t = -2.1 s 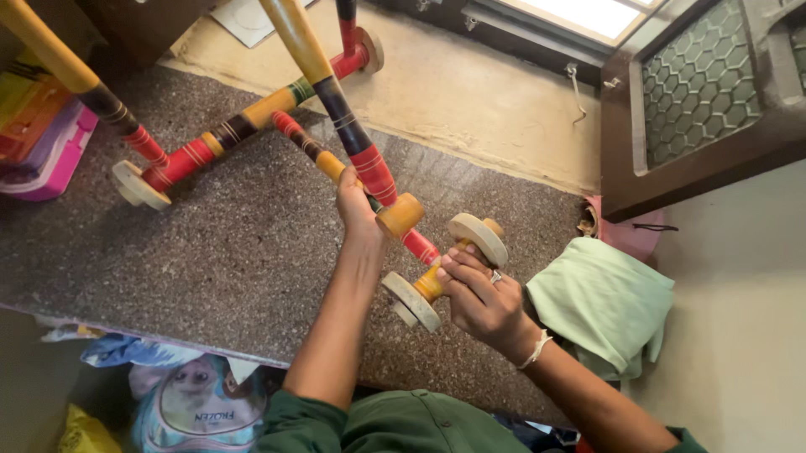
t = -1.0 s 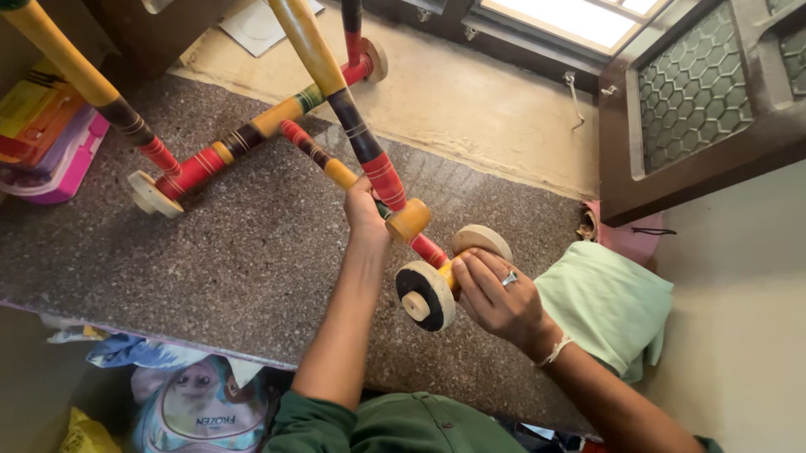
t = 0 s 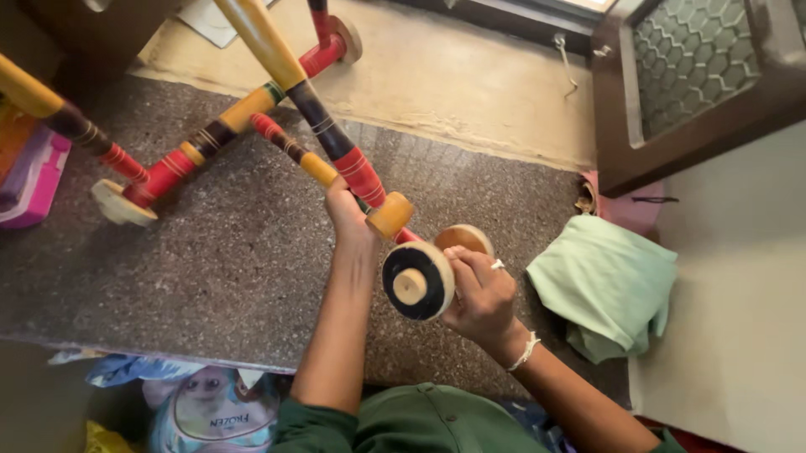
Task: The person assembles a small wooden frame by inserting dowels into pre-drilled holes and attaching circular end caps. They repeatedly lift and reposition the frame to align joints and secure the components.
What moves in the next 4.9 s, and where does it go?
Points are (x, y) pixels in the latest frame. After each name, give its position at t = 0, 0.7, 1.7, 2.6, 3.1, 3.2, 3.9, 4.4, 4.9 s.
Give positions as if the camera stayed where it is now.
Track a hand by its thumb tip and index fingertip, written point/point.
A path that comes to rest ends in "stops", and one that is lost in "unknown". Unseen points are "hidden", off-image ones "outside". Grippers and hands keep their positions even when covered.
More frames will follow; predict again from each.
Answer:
yellow axle with two wooden wheels: (442, 264) (445, 267) (435, 263) (426, 263) (420, 264) (418, 262) (409, 271) stops
left hand: (356, 169)/(357, 171) (359, 173)/(359, 174) (350, 168)/(350, 174) (348, 162)/(342, 176) (336, 159)/(344, 175) (331, 162)/(350, 175) (310, 177)/(338, 190) (310, 172)/(347, 180) (309, 171)/(342, 190)
right hand: (443, 279)/(451, 255) (455, 261)/(442, 264) (452, 267)/(442, 249) (438, 268)/(442, 254) (429, 275)/(432, 248) (428, 275)/(431, 249) (414, 276)/(420, 256) (412, 279)/(420, 254) (407, 279)/(418, 259)

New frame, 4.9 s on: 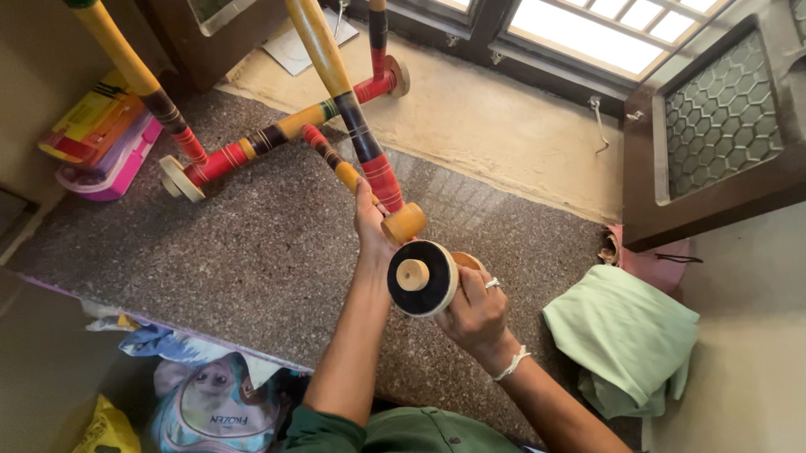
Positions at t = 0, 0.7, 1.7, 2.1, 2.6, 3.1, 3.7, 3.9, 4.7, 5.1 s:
yellow axle with two wooden wheels: (438, 277) (432, 277) (433, 275) (433, 277) (436, 275) (438, 280) (442, 278) (445, 277) (455, 273) (460, 273)
left hand: (355, 178)/(381, 199) (363, 197)/(394, 211) (357, 203)/(402, 230) (360, 202)/(400, 221) (363, 201)/(402, 209) (349, 192)/(378, 206) (353, 173)/(374, 187) (350, 173)/(375, 188) (357, 169)/(376, 187) (360, 170)/(379, 185)
right hand: (433, 286)/(446, 267) (436, 290)/(444, 268) (434, 289)/(450, 277) (429, 288)/(443, 278) (432, 287)/(442, 274) (428, 289)/(451, 279) (429, 285)/(456, 276) (429, 284)/(455, 276) (443, 266)/(449, 270) (473, 243)/(465, 251)

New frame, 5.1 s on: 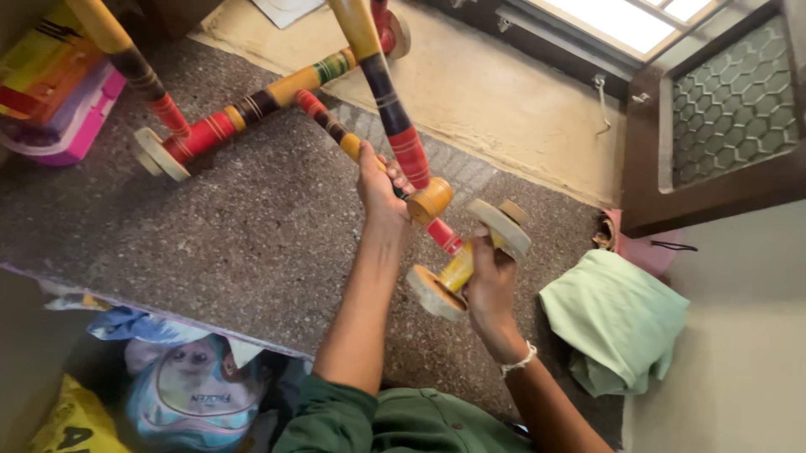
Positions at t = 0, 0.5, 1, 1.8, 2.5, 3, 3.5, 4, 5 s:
yellow axle with two wooden wheels: (466, 260) (471, 259) (464, 262) (467, 262) (465, 267) (467, 268) (470, 264) (467, 271) (472, 276)
right hand: (482, 229)/(472, 237) (486, 289)/(493, 280) (466, 271)/(455, 262) (480, 282)/(484, 274) (465, 276)/(459, 271) (467, 272)/(462, 272) (466, 279)/(452, 265) (447, 296)/(442, 275) (436, 282)/(453, 267)

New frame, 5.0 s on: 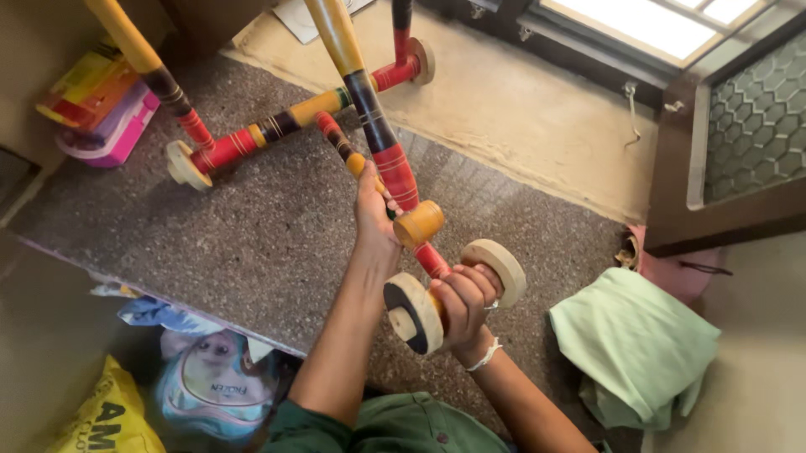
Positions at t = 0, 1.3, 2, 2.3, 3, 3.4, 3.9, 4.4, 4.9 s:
painted wooden walker frame: (346, 151) (358, 152) stops
yellow axle with two wooden wheels: (453, 294) (468, 293) (470, 291) (483, 291) (490, 287) (481, 288) (483, 279) (490, 278) (482, 280)
left hand: (368, 160)/(381, 185) (379, 162)/(393, 182) (382, 166)/(395, 186) (388, 165)/(401, 185) (391, 165)/(402, 186) (386, 163)/(398, 184) stops
right hand: (417, 297)/(434, 283) (470, 304)/(476, 273) (471, 293)/(484, 288) (491, 281)/(486, 277) (507, 320)/(536, 296) (491, 299)/(488, 285) (488, 286)/(494, 273) (487, 285)/(500, 261) (475, 287)/(493, 264)

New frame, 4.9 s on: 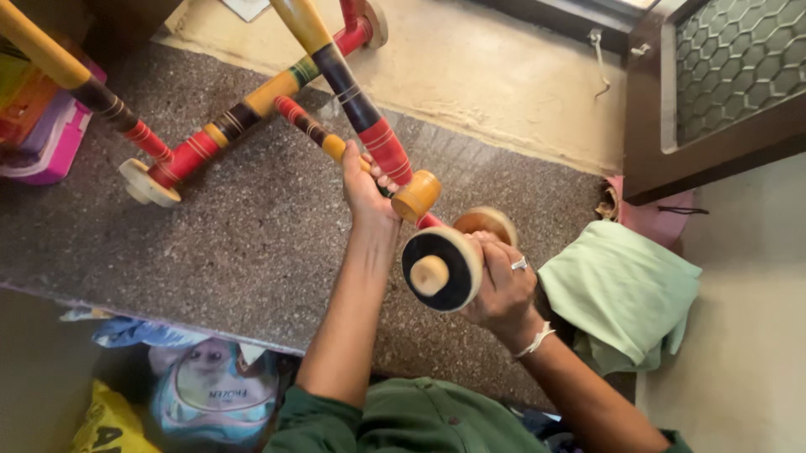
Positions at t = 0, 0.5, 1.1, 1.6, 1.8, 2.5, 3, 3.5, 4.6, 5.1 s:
painted wooden walker frame: (320, 135) (319, 133) (324, 144) (329, 138) (327, 139) (334, 137) (336, 143) (339, 147) (339, 155) (330, 152)
yellow axle with two wooden wheels: (461, 253) (458, 253) (473, 257) (473, 258) (478, 255) (480, 253) (479, 249) (475, 254) (466, 261) (459, 260)
left hand: (346, 142)/(365, 162) (348, 141)/(365, 159) (389, 153)/(380, 159) (391, 155)/(381, 159) (388, 152)/(380, 162) (394, 152)/(388, 174) (396, 153)/(386, 160) (393, 161)/(386, 167) (370, 201)/(358, 188) (371, 182)/(373, 187)
right hand: (454, 261)/(470, 235) (454, 267)/(466, 244) (466, 257)/(483, 233) (471, 256)/(485, 235) (457, 259)/(482, 240) (493, 236)/(481, 251) (493, 214)/(477, 230) (495, 258)/(478, 263) (484, 267)/(487, 258) (417, 224)/(409, 183)

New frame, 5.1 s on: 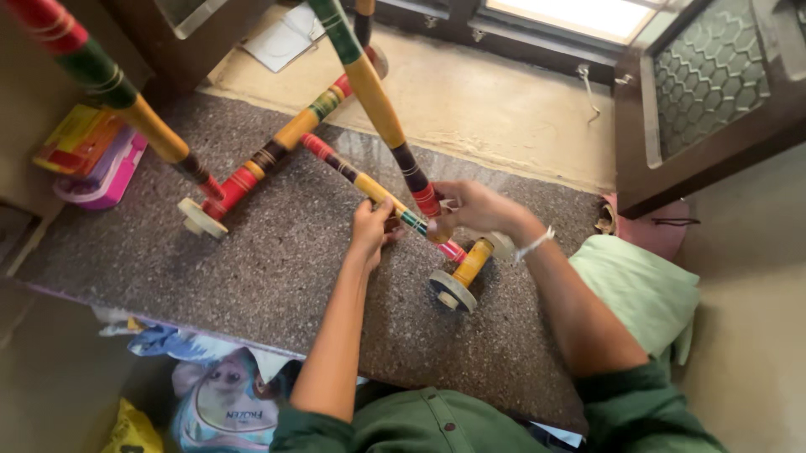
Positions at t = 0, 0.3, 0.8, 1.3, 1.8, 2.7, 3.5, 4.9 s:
left hand: (389, 198)/(390, 204) (388, 189)/(386, 189) (374, 167)/(373, 171) (379, 170)/(375, 175) (383, 171)/(378, 172) (386, 175)/(380, 181) outside outside
right hand: (432, 227)/(423, 194) (416, 203)/(407, 189) (403, 202)/(406, 194) (400, 195)/(405, 186) (429, 239)/(424, 205) (427, 235)/(434, 183) (291, 38)/(300, 26) (294, 26)/(313, 20)

